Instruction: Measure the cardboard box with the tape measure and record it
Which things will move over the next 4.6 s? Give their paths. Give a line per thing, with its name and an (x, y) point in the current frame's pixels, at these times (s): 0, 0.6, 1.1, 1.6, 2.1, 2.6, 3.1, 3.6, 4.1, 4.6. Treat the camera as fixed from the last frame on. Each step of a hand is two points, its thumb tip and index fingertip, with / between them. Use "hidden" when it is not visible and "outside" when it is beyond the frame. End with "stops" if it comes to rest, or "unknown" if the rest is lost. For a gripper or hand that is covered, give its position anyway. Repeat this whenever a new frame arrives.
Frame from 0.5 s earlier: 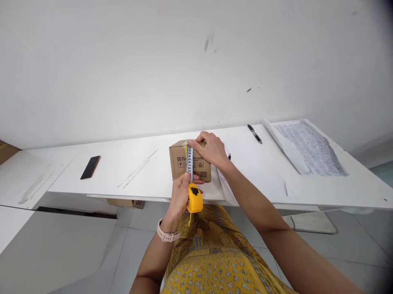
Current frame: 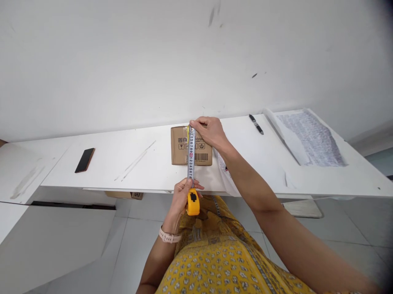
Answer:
cardboard box with yellow tape: (191, 146) (191, 146) (182, 148) stops
yellow tape measure: (193, 203) (193, 202) (175, 221) (211, 235) (200, 202) (181, 140) (178, 142) stops
red and black pen: (232, 152) (232, 152) (232, 152) (232, 152) (232, 152) (229, 158) (272, 148) (261, 155) (257, 155) (256, 155)
left hand: (194, 179)/(197, 184) (194, 178)/(197, 183) (170, 196)/(173, 201) (215, 218)/(218, 221) (209, 212)/(194, 186) (190, 142)/(179, 130) (252, 175)/(255, 178) (234, 178)/(240, 171) (239, 178)/(243, 169) (238, 179)/(242, 168)
right hand: (189, 120)/(193, 131) (190, 120)/(193, 131) (176, 158)/(175, 159) (242, 156)/(227, 167) (225, 184)/(226, 197) (228, 150)/(226, 147) (262, 140)/(257, 145) (242, 152)/(244, 154) (242, 154)/(248, 159) (240, 155)/(246, 159)

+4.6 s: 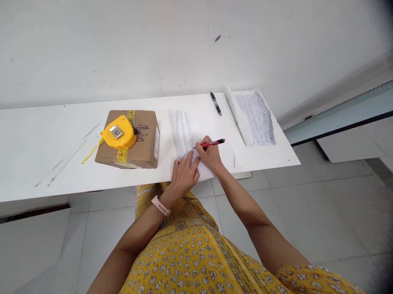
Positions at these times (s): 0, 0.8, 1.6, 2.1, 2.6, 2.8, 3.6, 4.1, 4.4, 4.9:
yellow tape measure: (119, 134) (119, 134) (119, 134) (119, 134) (119, 134) (119, 134) (134, 190) (114, 199) (114, 177) (122, 182)
red and black pen: (211, 144) (212, 144) (211, 144) (212, 144) (212, 143) (207, 148) (190, 165) stops
left hand: (195, 168)/(198, 157) (196, 168)/(199, 157) (195, 168)/(199, 158) (195, 168)/(198, 158) (194, 169)/(198, 158) (190, 173)/(197, 164) (124, 218)/(119, 179) (83, 212)/(115, 190) (88, 178)/(111, 176) (98, 186)/(120, 180)
right hand: (197, 144)/(202, 148) (198, 144)/(203, 148) (198, 144)/(204, 148) (199, 143)/(204, 148) (200, 142)/(205, 147) (201, 143)/(200, 141) (138, 182)/(132, 177) (116, 104)/(126, 113) (126, 102)/(129, 108) (125, 110)/(133, 120)

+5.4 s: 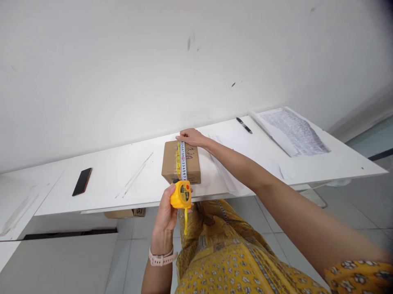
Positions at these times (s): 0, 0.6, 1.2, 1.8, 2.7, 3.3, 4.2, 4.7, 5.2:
cardboard box with yellow tape: (182, 163) (182, 163) (182, 163) (182, 163) (182, 163) (182, 163) (183, 162) (179, 151) (180, 148)
yellow tape measure: (181, 194) (180, 194) (141, 166) (152, 164) (148, 166) (150, 167) (159, 223) (170, 187) (178, 170)
left hand: (177, 183)/(185, 184) (175, 185)/(182, 182) (136, 159)/(142, 156) (148, 155)/(156, 156) (146, 160)/(153, 158) (149, 160)/(155, 159) (149, 231)/(157, 208) (164, 187)/(172, 172) (177, 168)/(181, 160)
right hand: (176, 137)/(186, 140) (177, 136)/(185, 141) (199, 163)/(203, 169) (193, 165)/(194, 168) (193, 166)/(199, 171) (193, 165)/(199, 171) (188, 182)/(183, 166) (182, 142)/(179, 135) (183, 133)/(175, 126)

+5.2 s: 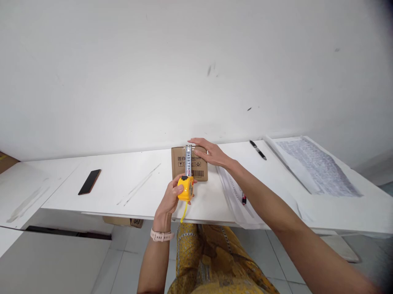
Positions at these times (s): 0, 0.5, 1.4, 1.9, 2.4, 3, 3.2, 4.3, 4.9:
yellow tape measure: (185, 187) (192, 197) (177, 224) (232, 255) (252, 188) (233, 196) (232, 198) stops
red and black pen: (244, 197) (244, 197) (244, 197) (244, 197) (244, 197) (252, 189) (271, 184) (267, 180) (262, 181)
left hand: (185, 187)/(190, 177) (192, 196)/(194, 184) (172, 231)/(182, 204) (232, 276)/(234, 233) (255, 189)/(256, 177) (227, 187)/(235, 189) (227, 188)/(234, 190) (226, 191)/(232, 191) (227, 192)/(232, 191)
right hand: (195, 151)/(187, 143) (195, 147)/(186, 144) (193, 168)/(186, 161) (269, 189)/(254, 195) (290, 189)/(283, 197) (246, 181)/(243, 177) (260, 177)/(252, 174) (248, 183)/(254, 188) (246, 185)/(253, 189)

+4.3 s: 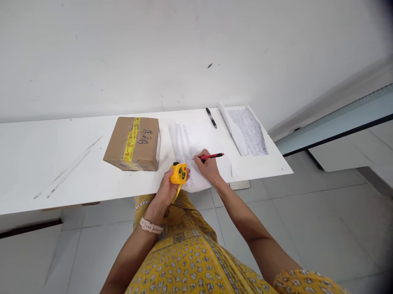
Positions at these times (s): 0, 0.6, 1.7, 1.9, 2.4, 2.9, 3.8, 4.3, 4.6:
right hand: (195, 156)/(200, 160) (194, 158)/(199, 161) (195, 157)/(199, 161) (195, 158)/(199, 161) (195, 158)/(199, 162) (196, 158)/(199, 161) (196, 158)/(200, 161) (197, 158)/(201, 161) (205, 153)/(206, 156)

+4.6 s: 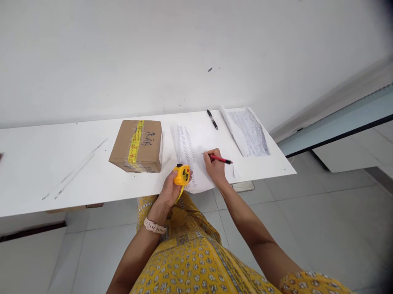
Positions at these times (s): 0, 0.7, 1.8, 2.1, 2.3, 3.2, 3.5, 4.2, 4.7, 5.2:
yellow tape measure: (182, 176) (166, 225) (125, 203) (127, 205) (126, 203) (70, 150) (95, 144) (83, 150) (87, 147) (81, 183)
red and black pen: (219, 158) (197, 178) stops
left hand: (178, 169)/(184, 168) (163, 234)/(171, 205) (106, 199)/(128, 192) (108, 203)/(129, 193) (110, 201)/(133, 194) (69, 136)/(86, 138) (91, 133)/(104, 132) (80, 138)/(88, 135) (84, 136)/(93, 134) (81, 186)/(97, 160)
right hand: (207, 154)/(208, 157) (171, 206)/(172, 211) (136, 123)/(135, 125) (136, 124)/(137, 128) (136, 125)/(137, 128) (156, 159)/(159, 162) (147, 159)/(149, 160) (147, 153)/(153, 153) (148, 154)/(153, 153) (153, 169)/(160, 177)

